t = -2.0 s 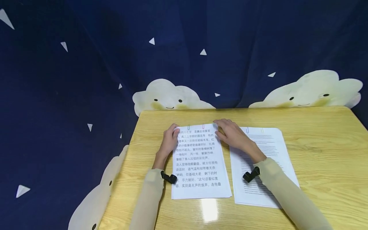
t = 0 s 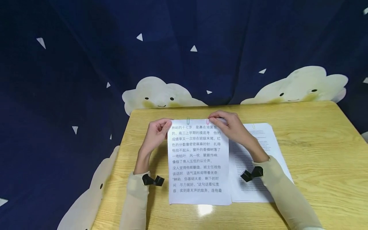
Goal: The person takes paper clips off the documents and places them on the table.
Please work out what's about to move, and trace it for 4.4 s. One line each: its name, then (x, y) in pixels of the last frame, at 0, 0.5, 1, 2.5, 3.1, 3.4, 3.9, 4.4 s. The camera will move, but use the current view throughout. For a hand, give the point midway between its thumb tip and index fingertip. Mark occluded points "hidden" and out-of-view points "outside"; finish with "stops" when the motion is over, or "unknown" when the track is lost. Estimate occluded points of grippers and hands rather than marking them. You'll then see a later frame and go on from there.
red paper clip: (208, 121) (209, 122) (211, 124) (210, 122) (211, 121) (211, 120) (214, 118) (219, 115)
right hand: (210, 120) (212, 120) (214, 121) (213, 120) (215, 118) (215, 119) (218, 117) (222, 114)

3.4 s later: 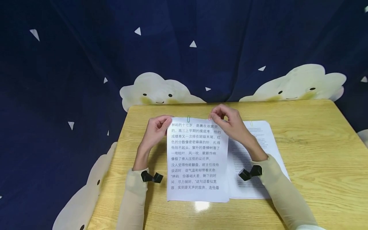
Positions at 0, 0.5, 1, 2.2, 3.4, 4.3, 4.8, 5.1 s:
red paper clip: (210, 118) (213, 115) (218, 112) (223, 109) (235, 105) (242, 107) stops
right hand: (213, 116) (217, 115) (221, 112) (227, 109) (239, 105) (246, 106) stops

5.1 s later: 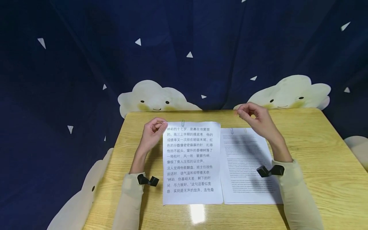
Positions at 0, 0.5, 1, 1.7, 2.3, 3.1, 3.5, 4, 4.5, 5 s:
red paper clip: (236, 113) (241, 114) (245, 114) (251, 115) (258, 116) (264, 119) (266, 121) (266, 123) stops
right hand: (240, 113) (243, 114) (248, 114) (254, 113) (261, 114) (266, 116) (268, 119) (269, 120) stops

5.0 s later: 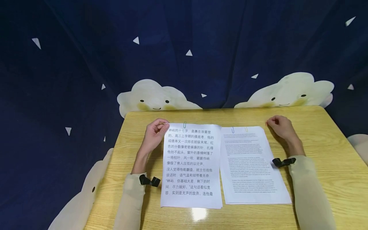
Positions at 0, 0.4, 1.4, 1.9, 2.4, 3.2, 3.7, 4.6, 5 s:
right hand: (269, 121) (269, 121) (267, 115) (249, 112) (225, 123) (198, 126) (192, 127) stops

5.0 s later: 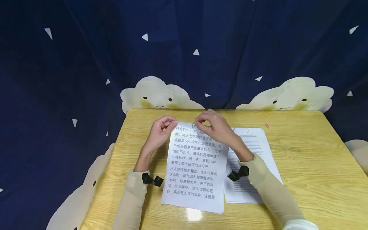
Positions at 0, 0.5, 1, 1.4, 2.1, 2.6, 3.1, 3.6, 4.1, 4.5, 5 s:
green paper clip: (194, 125) (193, 125) (193, 125) (196, 122) (199, 119) (205, 118) (209, 119) (218, 117) (226, 116) (235, 116) (244, 114)
right hand: (197, 124) (197, 123) (197, 123) (199, 122) (203, 120) (208, 117) (212, 120) (221, 117) (229, 116) (238, 116) (247, 115)

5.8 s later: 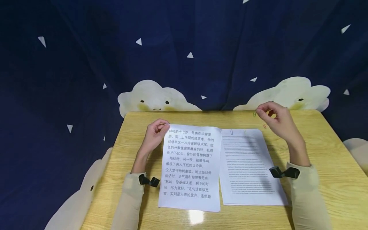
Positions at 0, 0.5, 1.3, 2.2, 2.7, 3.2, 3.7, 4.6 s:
green paper clip: (255, 113) (261, 111) (270, 114) (273, 120) (272, 124) (270, 126) stops
right hand: (259, 112) (265, 110) (273, 112) (276, 117) (275, 120) (274, 122) (272, 123) (274, 119)

